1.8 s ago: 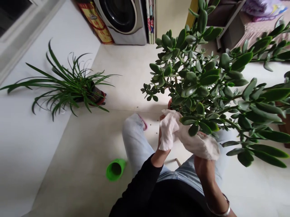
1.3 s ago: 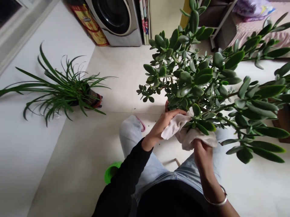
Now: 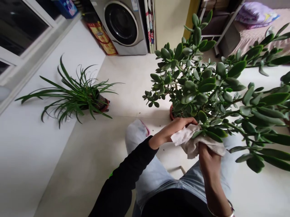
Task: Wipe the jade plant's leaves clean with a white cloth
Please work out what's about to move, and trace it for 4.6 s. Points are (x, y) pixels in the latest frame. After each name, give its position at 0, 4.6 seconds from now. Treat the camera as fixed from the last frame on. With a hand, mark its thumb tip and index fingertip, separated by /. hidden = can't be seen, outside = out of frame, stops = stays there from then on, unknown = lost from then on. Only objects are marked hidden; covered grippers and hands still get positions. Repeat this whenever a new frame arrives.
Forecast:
white cloth: (194, 140) (200, 137)
left hand: (197, 134)/(199, 130) (194, 131)/(191, 127)
right hand: (196, 139)/(197, 136) (202, 134)/(201, 128)

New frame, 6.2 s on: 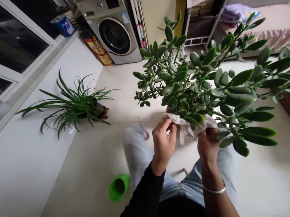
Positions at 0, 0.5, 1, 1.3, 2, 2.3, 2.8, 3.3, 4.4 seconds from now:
white cloth: (190, 128) (183, 135) (180, 127) (183, 129) (184, 129) (183, 129) (179, 147) (199, 143) (197, 136)
left hand: (174, 123)/(178, 127) (160, 129)/(165, 130) (178, 125)/(175, 118) (180, 113)/(187, 116) (183, 112)/(188, 111) (176, 112)/(184, 113) (162, 156)/(160, 148) (185, 142)/(191, 135) (188, 142)/(201, 135)
right hand: (199, 124)/(203, 136) (194, 135)/(194, 129) (184, 136)/(182, 131) (183, 134)/(182, 132) (184, 133)/(182, 131) (185, 134)/(183, 130) unknown

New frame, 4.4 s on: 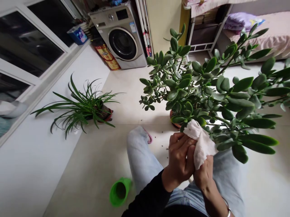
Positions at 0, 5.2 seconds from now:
left hand: (192, 147)/(206, 141) (218, 140)/(203, 111)

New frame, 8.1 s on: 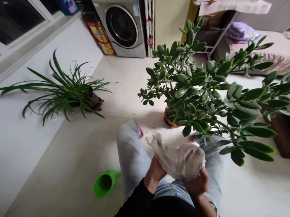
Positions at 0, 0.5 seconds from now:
white cloth: (178, 158) (171, 131)
left hand: (164, 140)/(177, 147) (158, 115)/(159, 116)

